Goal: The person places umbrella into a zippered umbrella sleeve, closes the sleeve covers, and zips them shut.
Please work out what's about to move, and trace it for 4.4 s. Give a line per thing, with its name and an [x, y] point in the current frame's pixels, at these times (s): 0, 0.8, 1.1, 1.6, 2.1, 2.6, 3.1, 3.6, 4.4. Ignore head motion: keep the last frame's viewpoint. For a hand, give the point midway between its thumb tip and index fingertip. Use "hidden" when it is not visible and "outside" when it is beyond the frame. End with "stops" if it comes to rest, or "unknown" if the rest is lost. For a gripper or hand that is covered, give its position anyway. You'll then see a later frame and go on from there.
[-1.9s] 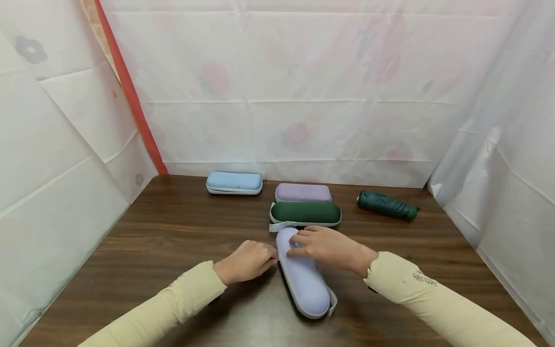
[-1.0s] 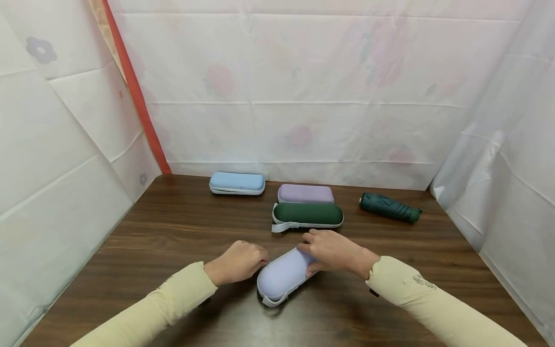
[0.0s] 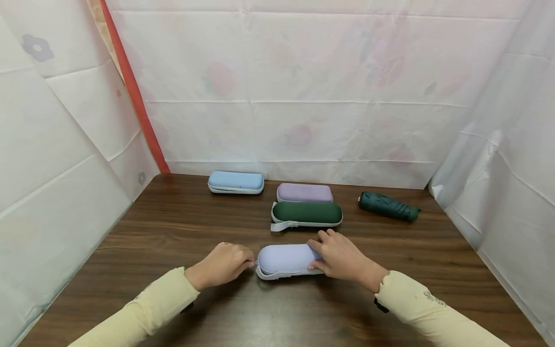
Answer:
lavender oval umbrella case: [297, 259] [298, 256] [299, 256] [299, 256] [299, 256] [300, 256] [306, 245] [309, 236] [309, 236]
left hand: [244, 266] [248, 270] [253, 272] [260, 275] [250, 264] [255, 250] [264, 243] [270, 237] [246, 211]
right hand: [302, 257] [301, 256] [301, 256] [301, 256] [305, 257] [320, 258] [324, 248] [326, 239] [342, 228]

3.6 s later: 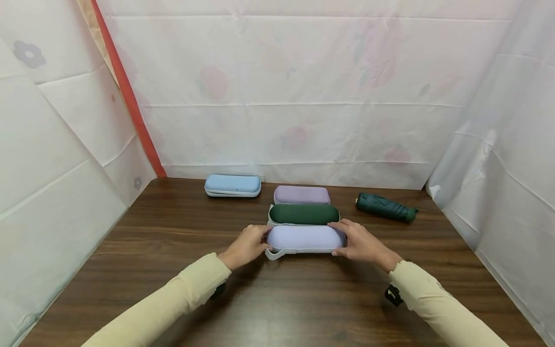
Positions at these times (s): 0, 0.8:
left hand: [267, 239] [242, 214]
right hand: [323, 241] [339, 230]

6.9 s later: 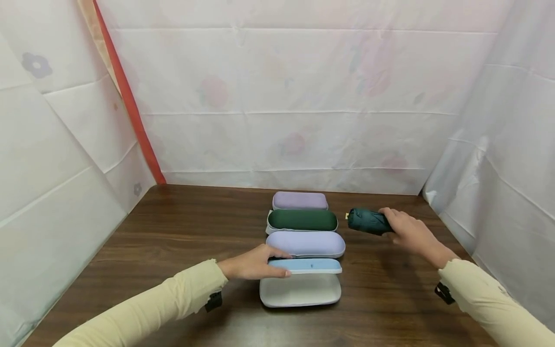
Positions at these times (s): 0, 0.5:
dark green folded umbrella: [380, 224] [381, 241]
right hand: [375, 225] [378, 243]

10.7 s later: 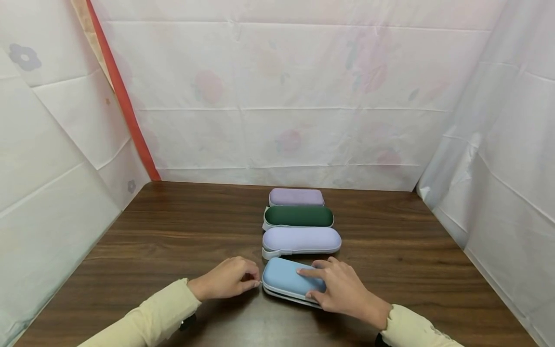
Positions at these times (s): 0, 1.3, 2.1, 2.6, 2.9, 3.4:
left hand: [250, 287] [252, 288] [252, 285] [253, 287] [261, 293] [260, 293]

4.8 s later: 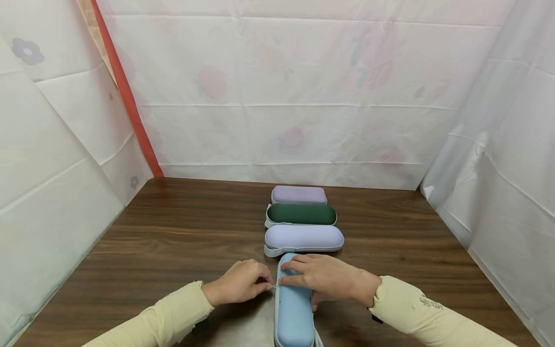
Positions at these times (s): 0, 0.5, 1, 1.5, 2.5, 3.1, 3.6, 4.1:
light blue umbrella case: [296, 301] [291, 298] [292, 293] [296, 290] [301, 284] stops
left hand: [264, 290] [264, 292] [259, 293] [256, 290] [249, 286] stops
right hand: [288, 298] [288, 296] [291, 290] [297, 286] [301, 283] stops

